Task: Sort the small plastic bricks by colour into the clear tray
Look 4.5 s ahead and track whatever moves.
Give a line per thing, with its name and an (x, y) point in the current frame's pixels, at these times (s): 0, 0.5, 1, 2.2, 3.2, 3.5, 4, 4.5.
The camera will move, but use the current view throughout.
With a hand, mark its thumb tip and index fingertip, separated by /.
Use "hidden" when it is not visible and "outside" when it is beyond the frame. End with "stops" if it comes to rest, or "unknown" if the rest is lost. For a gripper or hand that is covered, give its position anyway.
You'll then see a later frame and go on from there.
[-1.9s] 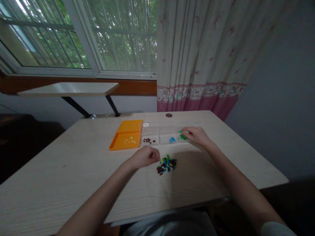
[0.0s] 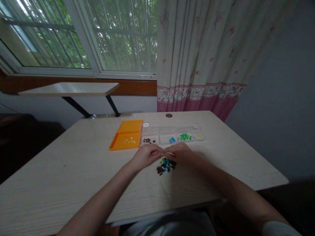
small green brick: (163, 153) (172, 139) (183, 134) hidden hidden hidden hidden hidden
small green brick: hidden hidden hidden (163, 149) (183, 133) (182, 133) hidden hidden
left hand: (163, 154)/(163, 153) (162, 159)/(164, 159) (159, 158)/(162, 160) (164, 152)/(162, 152) (160, 161)/(160, 163) (159, 161)/(160, 162) (157, 160)/(159, 161) (161, 152)/(162, 153)
right hand: (165, 155)/(164, 153) (173, 141)/(172, 139) (180, 135)/(179, 133) (166, 153)/(164, 151) (181, 133)/(179, 131) (183, 132)/(182, 132) (182, 134)/(180, 134) (165, 154)/(164, 151)

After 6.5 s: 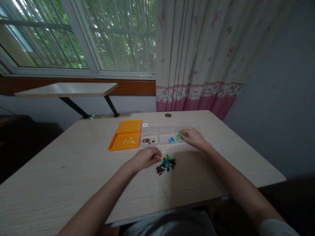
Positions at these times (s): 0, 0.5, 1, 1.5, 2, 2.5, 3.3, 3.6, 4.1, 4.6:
small yellow brick: (160, 159) (162, 152) (163, 151) (170, 140) (186, 128) (196, 133) hidden hidden hidden hidden
small yellow brick: hidden hidden hidden (164, 158) hidden hidden (164, 151) (170, 141) (170, 141) (175, 137)
left hand: (160, 160)/(160, 159) (162, 152)/(160, 152) (163, 152)/(162, 150) (160, 157)/(161, 157) (160, 157)/(161, 159) (160, 157)/(161, 159) (162, 151)/(162, 150) (163, 153)/(167, 150) (166, 155)/(167, 156) (165, 155)/(167, 155)
right hand: (182, 135)/(180, 133) (169, 149)/(167, 147) (166, 152)/(165, 151) (171, 142)/(168, 142) (187, 130)/(185, 130) (197, 133)/(195, 134) (166, 152)/(165, 151) (170, 143)/(168, 143) (171, 142)/(169, 142) (175, 138)/(173, 137)

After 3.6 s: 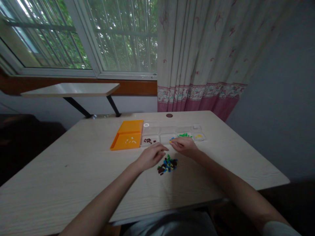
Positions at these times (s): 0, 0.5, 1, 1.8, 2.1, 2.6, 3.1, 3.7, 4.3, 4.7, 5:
small green brick: hidden hidden hidden (163, 148) (164, 149) (165, 148) (174, 138) (183, 134) hidden hidden hidden
left hand: (164, 153)/(168, 150) (167, 155)/(168, 156) (166, 156)/(168, 156) (164, 149)/(166, 149) (164, 148)/(165, 148) (163, 149)/(165, 148) (163, 157)/(167, 158) (162, 158)/(164, 159) (163, 155)/(164, 157) (165, 151)/(164, 152) (166, 152)/(164, 152)
right hand: (171, 144)/(170, 144) (172, 142)/(170, 142) (177, 138)/(174, 137) (190, 132)/(189, 133) (166, 152)/(166, 152) (164, 149)/(165, 151) (175, 140)/(174, 138) (179, 137)/(177, 134) (179, 138)/(177, 137) (167, 152)/(165, 152) (167, 153)/(166, 153)

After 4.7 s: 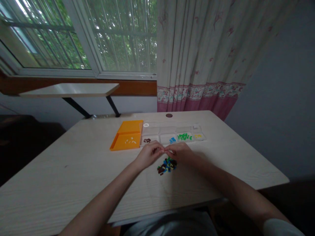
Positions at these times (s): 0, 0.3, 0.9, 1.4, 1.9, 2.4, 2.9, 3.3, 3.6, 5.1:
small green brick: hidden (165, 151) (180, 140) (184, 136) hidden hidden hidden hidden hidden hidden
small brown brick: hidden hidden hidden hidden hidden hidden (165, 152) (164, 149) (166, 145) (150, 141)
left hand: (165, 151)/(164, 152) (166, 152)/(164, 152) (163, 177)/(160, 172) (161, 176)/(161, 173) (163, 176)/(165, 176) (164, 175)/(165, 174) (165, 154)/(165, 154) (166, 151)/(163, 151) (165, 151)/(164, 145) (150, 139)/(149, 139)
right hand: (167, 152)/(165, 152) (167, 153)/(166, 153) (177, 140)/(175, 140) (180, 135)/(179, 135) (200, 133)/(199, 134) (189, 134)/(189, 135) (171, 150)/(169, 148) (167, 152)/(165, 150) (169, 148)/(167, 146) (171, 154)/(170, 154)

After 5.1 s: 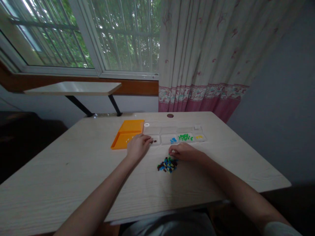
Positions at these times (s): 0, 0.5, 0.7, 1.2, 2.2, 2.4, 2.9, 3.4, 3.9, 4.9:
small green brick: hidden (167, 151) (169, 148) (172, 141) hidden hidden hidden hidden hidden hidden
small brown brick: hidden hidden hidden hidden hidden (165, 150) (166, 147) (166, 148) (162, 143) hidden
left hand: (151, 139)/(150, 138) (164, 153)/(165, 152) (164, 152)/(165, 152) (163, 155)/(169, 156) (164, 153)/(163, 155) (165, 149)/(164, 152) (165, 148)/(165, 147) (164, 149)/(166, 147) (160, 145)/(161, 143) (165, 154)/(166, 152)
right hand: (172, 154)/(170, 154) (168, 152)/(168, 153) (167, 152)/(167, 153) (174, 142)/(172, 141) (186, 134)/(183, 133) (174, 144)/(171, 142) (168, 149)/(166, 147) (167, 150)/(166, 146) (181, 163)/(177, 160) (170, 153)/(168, 152)

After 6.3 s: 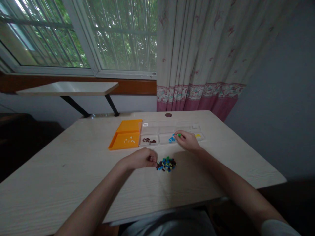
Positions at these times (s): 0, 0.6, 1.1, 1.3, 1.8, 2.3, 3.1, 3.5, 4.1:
small brown brick: hidden hidden hidden (160, 161) (164, 149) (163, 146) (150, 137) hidden hidden
left hand: (157, 166)/(154, 167) (155, 169)/(159, 168) (157, 169)/(160, 167) (160, 163)/(161, 164) (163, 149)/(163, 149) (162, 149)/(163, 147) (150, 136)/(149, 135) (155, 143)/(157, 143) (165, 151)/(165, 150)
right hand: (176, 136)/(175, 135) (175, 138)/(173, 137) (171, 145)/(169, 145) (169, 150)/(167, 150) (165, 152)/(166, 155) (168, 153)/(168, 154) (176, 158)/(173, 158) (175, 159)/(173, 159) (168, 150)/(167, 150)

